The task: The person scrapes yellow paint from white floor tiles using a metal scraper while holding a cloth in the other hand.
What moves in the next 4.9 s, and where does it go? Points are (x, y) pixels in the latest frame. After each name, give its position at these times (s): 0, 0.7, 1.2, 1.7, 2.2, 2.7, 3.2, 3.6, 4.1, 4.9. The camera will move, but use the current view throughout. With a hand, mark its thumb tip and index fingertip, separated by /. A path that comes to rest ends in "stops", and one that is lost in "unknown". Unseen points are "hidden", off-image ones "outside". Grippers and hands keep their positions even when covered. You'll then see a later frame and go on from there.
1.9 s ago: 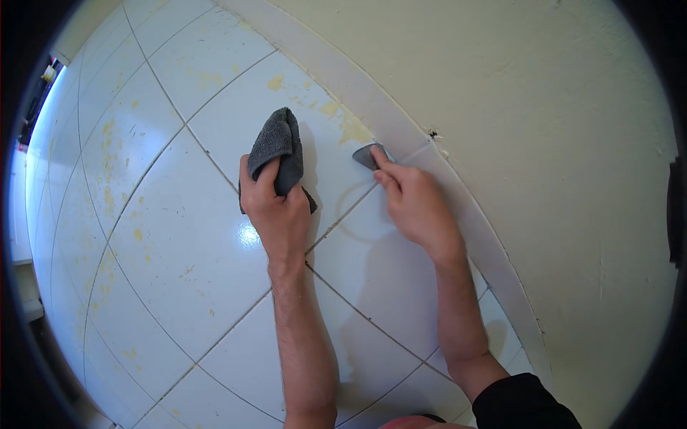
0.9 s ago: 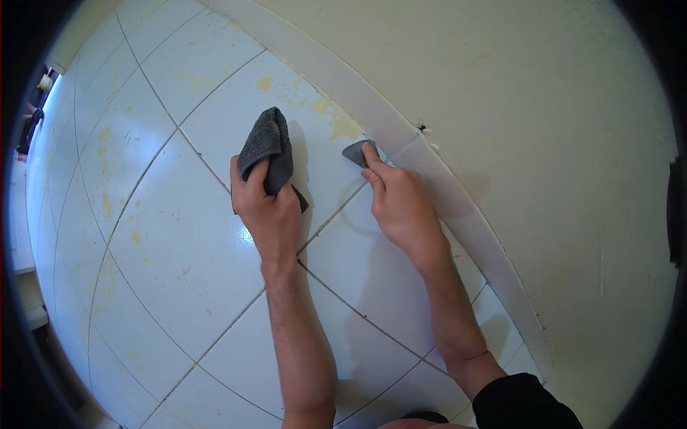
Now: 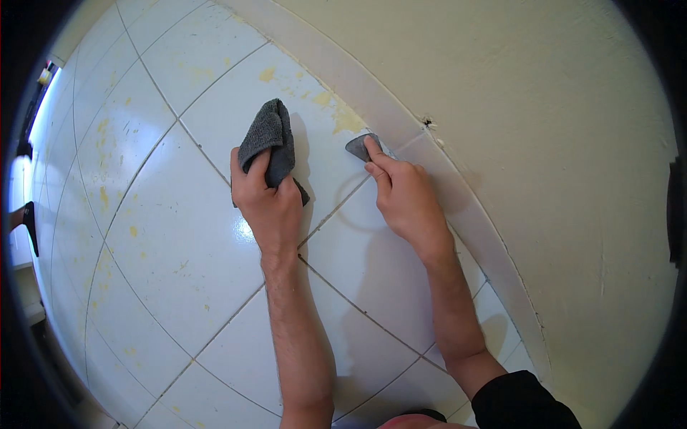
metal paint scraper: (365, 150) (365, 151) (364, 151) (362, 149) (366, 151) (360, 146) (346, 154) (352, 177) (371, 153) (372, 153)
right hand: (375, 169)/(371, 147) (375, 168)/(371, 148) (376, 168)/(372, 150) (373, 166)/(367, 145) (378, 168)/(373, 145) (372, 163)/(368, 144) (354, 181)/(354, 149) (370, 200)/(374, 164) (383, 174)/(389, 161) (382, 173)/(389, 159)

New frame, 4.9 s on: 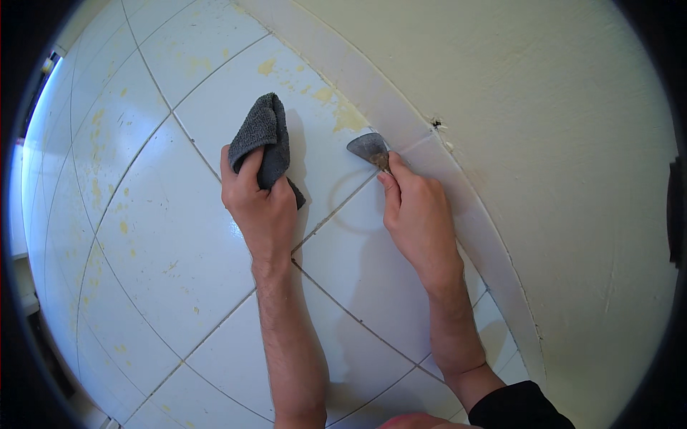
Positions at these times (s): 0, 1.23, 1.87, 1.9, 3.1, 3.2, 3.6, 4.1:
metal paint scraper: (374, 153) (365, 151) (366, 152) (366, 152) (357, 150) (358, 144) (358, 151) hidden
right hand: (384, 175)/(391, 160) (380, 172)/(388, 153) (380, 177)/(384, 154) (380, 177)/(382, 152) (378, 191)/(367, 150) (377, 186)/(368, 143) (375, 182)/(367, 147) unknown

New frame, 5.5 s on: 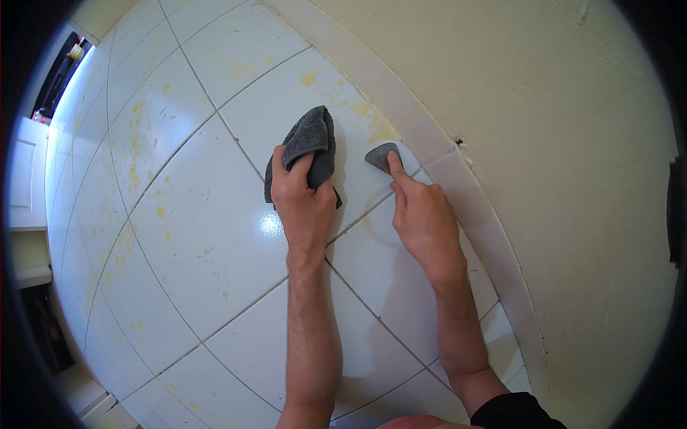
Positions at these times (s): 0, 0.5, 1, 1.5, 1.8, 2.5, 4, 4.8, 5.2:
metal paint scraper: (385, 160) (377, 165) (374, 171) (392, 176) (389, 177) (379, 168) (389, 167) (397, 176) (404, 170)
right hand: (401, 189)/(396, 163) (393, 199)/(387, 164) (393, 208)/(382, 169) (407, 202)/(402, 173) (405, 204)/(398, 170) (395, 209)/(389, 165) (404, 200)/(397, 164) (412, 201)/(407, 175) (415, 193)/(410, 166)

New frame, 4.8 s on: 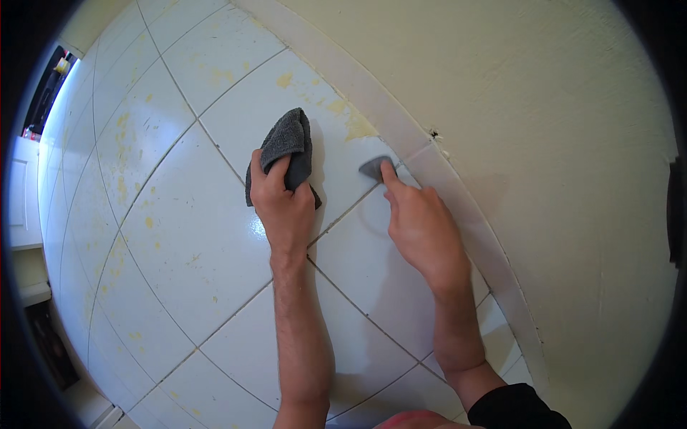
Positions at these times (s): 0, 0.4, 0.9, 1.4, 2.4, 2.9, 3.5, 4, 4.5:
metal paint scraper: (379, 172) (386, 165) (392, 174) (389, 170) (375, 155) (378, 160) (376, 156) (378, 156) (373, 151)
right hand: (395, 196)/(389, 170) (397, 188)/(391, 161) (403, 194)/(398, 171) (400, 190)/(396, 164) (390, 184)/(383, 154) (388, 181)/(386, 157) (384, 175)/(382, 150) stops

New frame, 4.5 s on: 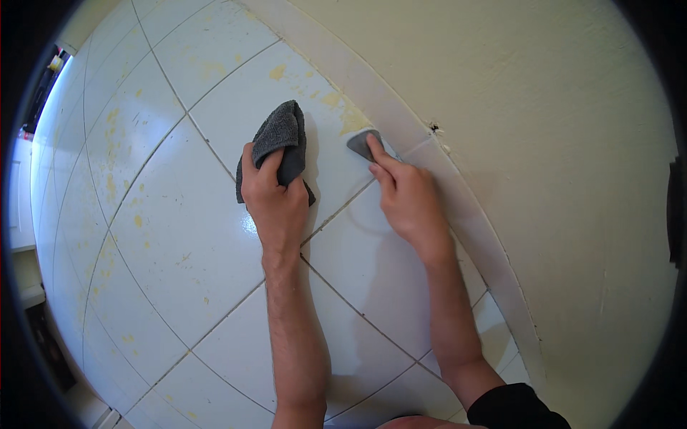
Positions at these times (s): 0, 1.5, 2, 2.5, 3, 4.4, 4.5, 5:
dark gray cloth: (279, 143) (280, 144) (279, 144) (276, 143) (236, 153) (331, 159) (330, 141) (280, 140)
metal paint scraper: (367, 147) (370, 149) (362, 144) (355, 163) (390, 225) (379, 248) (380, 247) (383, 238)
left hand: (284, 166)/(285, 144) (283, 166)/(284, 144) (282, 168)/(284, 145) (282, 164)/(280, 141) (245, 170)/(230, 148) (359, 181)/(361, 169) (355, 158)/(355, 155) (278, 172)/(283, 144)
right hand: (379, 167)/(377, 147) (379, 164)/(378, 148) (372, 162)/(371, 146) (369, 186)/(366, 162) (419, 256)/(400, 203) (416, 279)/(405, 236) (415, 276)/(405, 233) (416, 267)/(407, 226)

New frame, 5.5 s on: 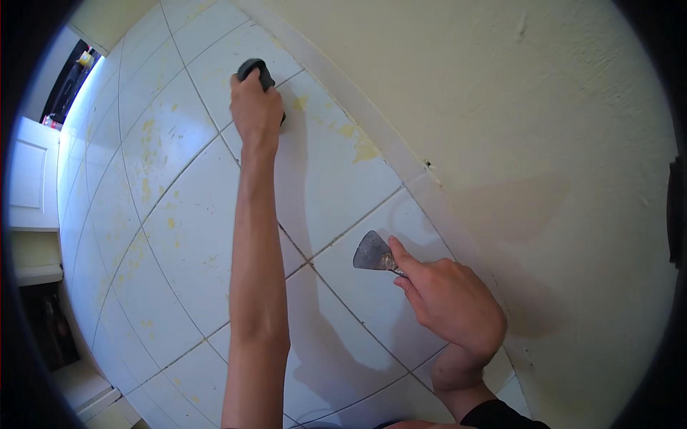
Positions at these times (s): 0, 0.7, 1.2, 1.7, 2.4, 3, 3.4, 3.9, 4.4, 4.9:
dark gray cloth: (259, 84) (291, 170) stops
metal paint scraper: (379, 256) (391, 217) (385, 212) (385, 208) (372, 213) (381, 213) (390, 192) (390, 185) (383, 172) (362, 174)
left hand: (270, 93)/(266, 81) (303, 197)/(310, 180) (299, 195)/(305, 175) (297, 192)/(302, 172) (297, 190)/(301, 172) (295, 190)/(300, 171) (294, 191)/(299, 172) (293, 188)/(296, 169) (301, 193)/(305, 172) (302, 194)/(306, 173)
right hand: (404, 286)/(401, 249) (413, 243)/(405, 215) (401, 236)/(394, 210) (399, 238)/(396, 209) (387, 239)/(381, 213) (394, 241)/(391, 210) (400, 217)/(399, 190) (398, 212)/(399, 184) (388, 190)/(388, 166) (371, 195)/(371, 172)

